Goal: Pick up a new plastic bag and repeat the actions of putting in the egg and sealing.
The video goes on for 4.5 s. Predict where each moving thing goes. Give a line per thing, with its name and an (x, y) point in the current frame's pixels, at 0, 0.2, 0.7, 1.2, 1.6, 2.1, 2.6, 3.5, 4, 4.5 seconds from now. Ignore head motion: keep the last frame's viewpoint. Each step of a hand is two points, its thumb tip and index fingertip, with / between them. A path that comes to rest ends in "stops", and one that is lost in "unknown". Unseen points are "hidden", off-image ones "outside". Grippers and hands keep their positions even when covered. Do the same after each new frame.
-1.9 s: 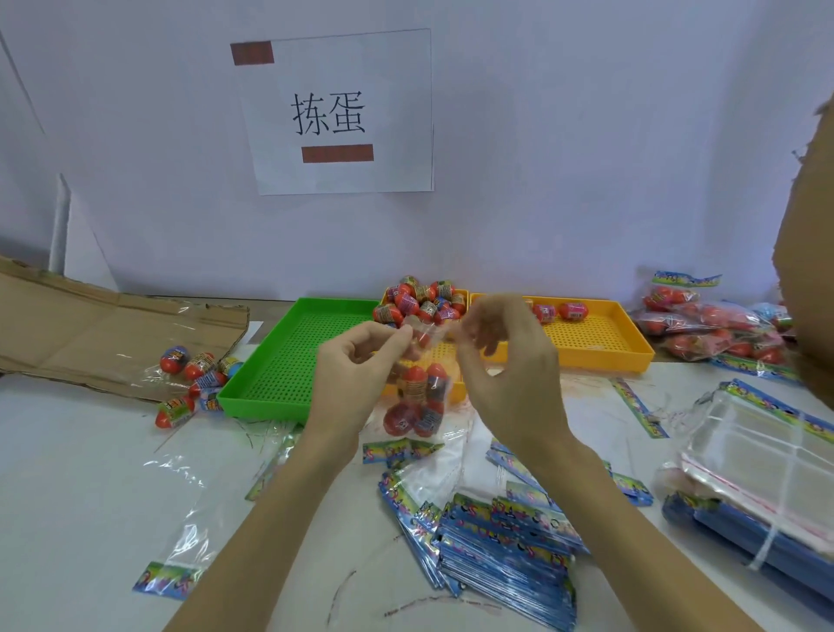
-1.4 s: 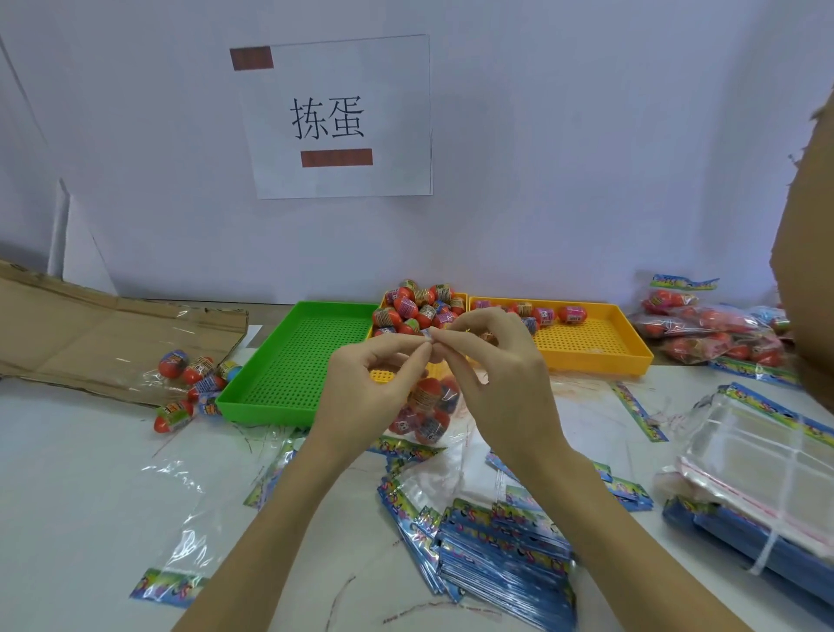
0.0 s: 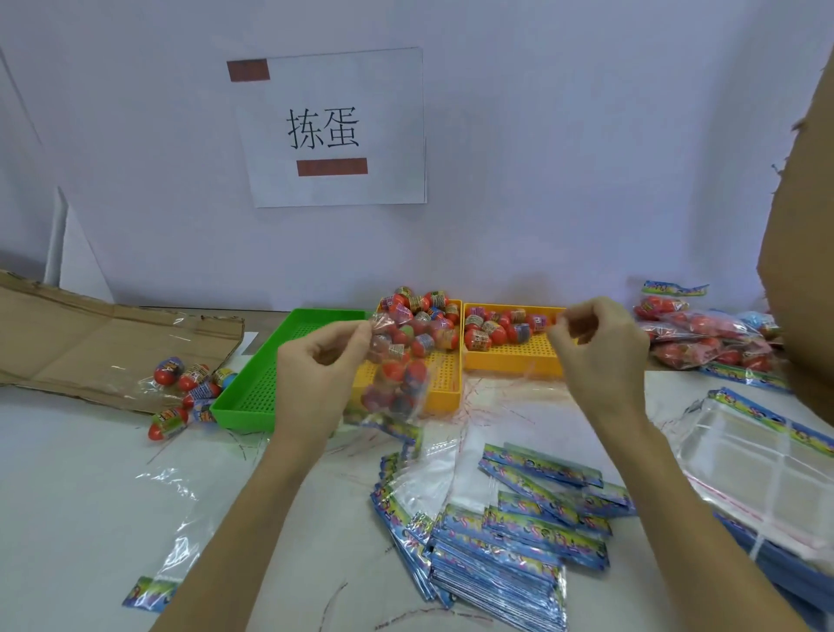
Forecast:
clear bag of toy eggs: (395, 384) (393, 387) (406, 384) (424, 389) (425, 393) (426, 393) (439, 401) (427, 387) (436, 401) (418, 381)
left hand: (366, 327)/(381, 325) (366, 329)/(385, 324) (367, 328)/(381, 316) (385, 335)/(397, 330) (392, 354)/(394, 342) (383, 355)/(388, 345) (392, 373)/(398, 355) (393, 362)/(392, 352) (419, 370)/(406, 341) (409, 353)/(408, 352)
right hand: (560, 324)/(559, 326) (507, 356)/(509, 371) (487, 358)/(453, 359) (447, 350)/(441, 349) (453, 351)/(446, 350) (463, 353)/(450, 344) (474, 358)/(463, 351) (479, 353)/(458, 349) (443, 363)/(440, 340) (449, 350)/(445, 359)

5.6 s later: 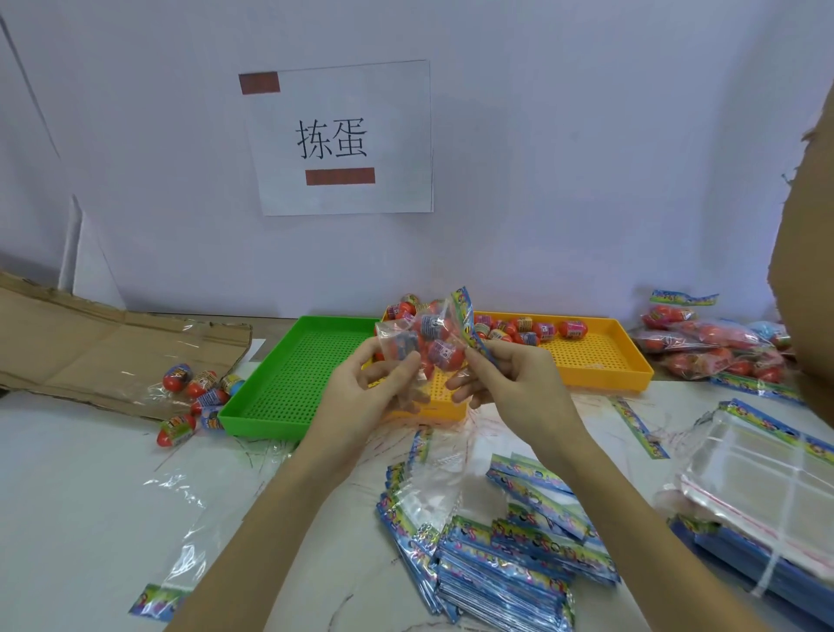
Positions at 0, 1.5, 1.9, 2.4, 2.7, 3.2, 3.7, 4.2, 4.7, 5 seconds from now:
clear bag of toy eggs: (425, 341) (442, 370) (433, 389) (669, 313) stops
clear plastic bag with blue header: hidden hidden hidden (547, 451) (547, 451) (547, 459) (562, 431) (486, 395) (435, 396) (430, 400)
left hand: (417, 356)/(417, 347) (405, 340)/(401, 342) (397, 353)/(396, 347) (402, 364)/(406, 369) (430, 407)/(421, 387) (432, 407)/(427, 387) (432, 409)/(427, 387) (478, 390)/(445, 354) (416, 369)/(388, 336) (422, 364)/(403, 342)
right hand: (469, 353)/(457, 362) (465, 382)/(446, 360) (464, 390)/(441, 402) (566, 357)/(561, 337) (530, 382)/(500, 383) (489, 443)/(509, 407) (554, 429)/(557, 390) (496, 344)/(467, 351) (523, 333)/(523, 349) (469, 373)/(463, 356)

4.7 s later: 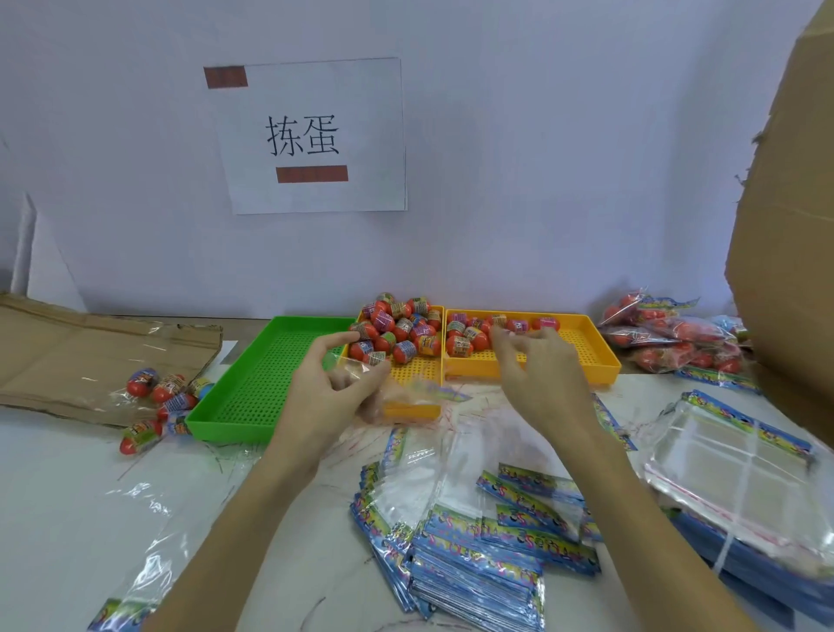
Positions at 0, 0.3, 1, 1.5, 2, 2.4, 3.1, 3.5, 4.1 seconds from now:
clear plastic bag with blue header: (408, 395) (403, 398) (396, 360) (389, 400) (410, 445) (403, 448) (412, 437) (410, 424) (399, 396)
left hand: (389, 367)/(361, 335) (394, 363)/(375, 341) (385, 363)/(389, 356) (386, 377)/(390, 382) (406, 387)/(399, 397) (407, 389)/(406, 390) (412, 422)/(409, 366) (422, 422)/(412, 351) (417, 410)/(400, 350)
right hand: (495, 330)/(496, 346) (442, 370)/(436, 354) (424, 371)/(421, 374) (456, 344)/(455, 353) (430, 334)/(434, 344) (401, 396)/(406, 386) (418, 381)/(413, 379) (432, 383)/(428, 393) (429, 377)/(414, 394)

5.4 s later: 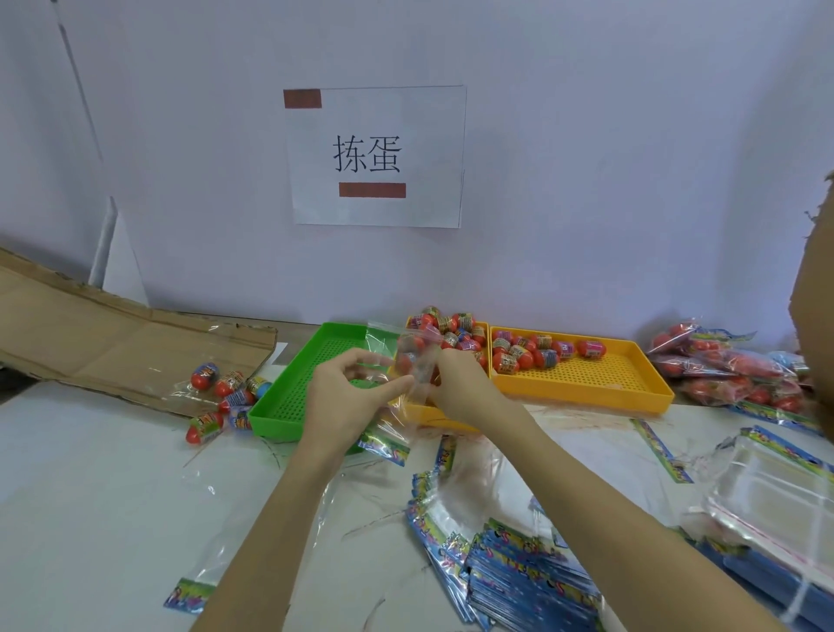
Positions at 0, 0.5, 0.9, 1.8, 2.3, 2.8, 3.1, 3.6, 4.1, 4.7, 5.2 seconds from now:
clear plastic bag with blue header: (396, 394) (427, 399) (449, 402) (450, 414) (435, 407) (422, 402) (424, 403) (442, 412) (457, 417) (461, 424) (456, 426)
red toy egg with greenish label: hidden (491, 346) (455, 367) (424, 401) (397, 396) (406, 398) (411, 400) (420, 402) (429, 407) (430, 407) hidden
red toy egg with yellow label: hidden hidden hidden hidden hidden hidden (472, 344) (494, 347) (477, 363) (463, 410) (453, 434)
left hand: (413, 383)/(391, 364) (445, 396)/(428, 368) (470, 398)/(451, 367) (456, 408)/(460, 378) (439, 393)/(432, 364) (429, 387)/(419, 363) (431, 386)/(414, 359) (457, 404)/(452, 361) (467, 412)/(467, 358) (475, 416)/(467, 371) (471, 401)/(463, 367)
right hand: (413, 384)/(415, 383) (481, 359)/(499, 335) (466, 373)/(452, 348) (444, 397)/(439, 393) (483, 353)/(478, 336) (460, 356)/(460, 345) (469, 347)/(472, 333) (500, 352)/(506, 333) (481, 371)/(477, 344) (480, 370)/(465, 392) (462, 407)/(464, 396)

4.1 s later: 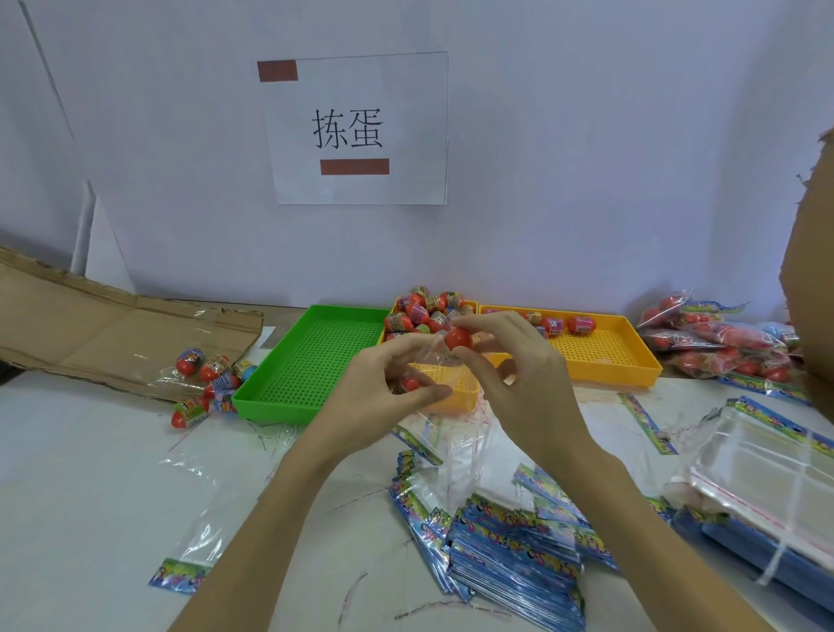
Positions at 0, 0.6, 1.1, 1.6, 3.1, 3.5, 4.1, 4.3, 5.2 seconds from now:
clear plastic bag with blue header: (438, 394) (442, 401) (437, 403) (392, 368) (432, 398) (434, 403) (417, 402) (395, 384) (423, 385)
red toy egg with greenish label: (410, 384) (410, 385) hidden hidden (413, 418) (414, 418) (395, 418) (376, 406) (405, 408)
red toy egg with yellow label: (457, 339) (444, 386) (434, 410) (395, 387) (439, 414) (438, 415) (421, 418) (403, 403) (431, 406)
red toy egg with blue label: hidden hidden hidden (436, 342) (461, 338) (440, 359) (403, 372) (376, 362) (403, 367)
red toy egg with orange label: hidden hidden hidden hidden hidden hidden hidden (453, 327) (493, 339)
left hand: (449, 389)/(448, 335) (455, 392)/(449, 347) (451, 378)/(444, 344) (410, 367)/(400, 339) (449, 379)/(448, 360) (450, 376)/(448, 362) (437, 371)/(438, 362) (410, 365)/(403, 354) (433, 366)/(426, 346)
right hand: (462, 347)/(457, 320) (460, 346)/(446, 369) (443, 384)/(446, 372) (482, 343)/(457, 332) (465, 350)/(475, 317) (455, 353)/(456, 338) (451, 367)/(431, 353) (492, 343)/(470, 332) (492, 339)/(499, 322)

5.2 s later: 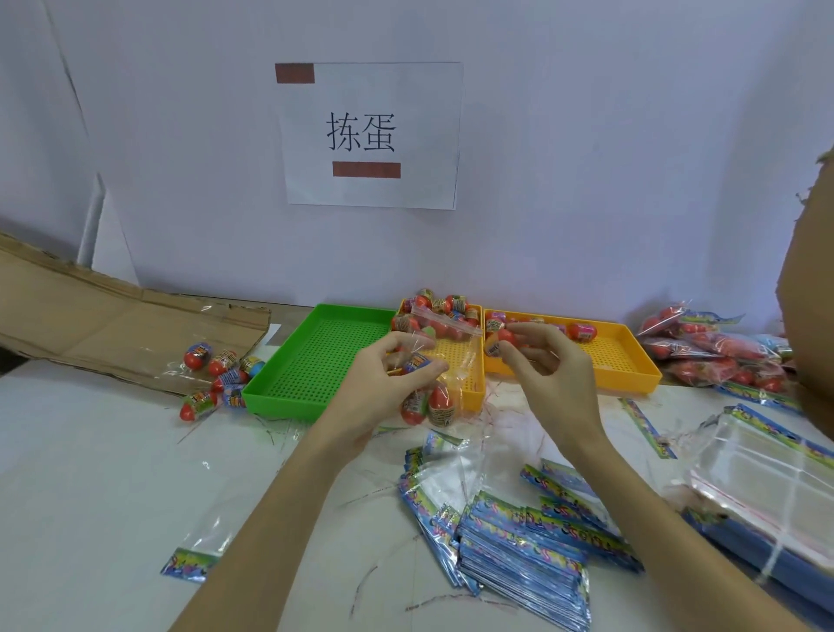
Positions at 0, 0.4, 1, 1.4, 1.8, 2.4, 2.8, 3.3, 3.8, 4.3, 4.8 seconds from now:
clear plastic bag with blue header: (433, 384) (450, 397) (451, 395) (446, 386) (454, 392) (463, 406) (467, 425) (474, 421) (471, 419) (467, 410) (432, 393)
red toy egg with greenish label: (414, 407) (431, 415) (431, 409) (427, 400) (440, 409) (453, 434) (461, 449) (456, 438) (453, 433) (448, 430) (411, 411)
red toy egg with yellow label: (440, 405) (458, 417) (459, 412) (454, 411) (469, 412) (482, 431) (489, 447) (484, 444) (482, 437) (475, 435) (436, 418)
red toy egg with blue label: (413, 366) (436, 378) (433, 375) (437, 376) (437, 382) (449, 399) (460, 415) (464, 410) (461, 408) (451, 402) (417, 389)
red toy egg with orange label: (502, 341) (479, 337) (466, 371) (463, 374) (472, 375) (482, 397) (487, 403) (496, 412) (492, 410) (485, 402) (449, 390)
left hand: (443, 366)/(436, 346) (467, 384)/(462, 346) (469, 371)/(468, 338) (446, 348)/(448, 340) (447, 349)/(446, 352) (438, 362)/(438, 361) (457, 368)/(459, 371) (462, 363)/(478, 355) (465, 362)/(476, 359) (441, 354)/(456, 348) (412, 340)/(427, 337)
right hand: (501, 342)/(508, 326) (483, 347)/(481, 320) (480, 354)/(473, 348) (493, 346)/(490, 338) (488, 353)/(483, 357) (503, 356)/(494, 366) (469, 362)/(464, 349) (483, 349)/(485, 341) (484, 349)/(488, 345) (534, 321)/(537, 322) (530, 378)/(538, 386)

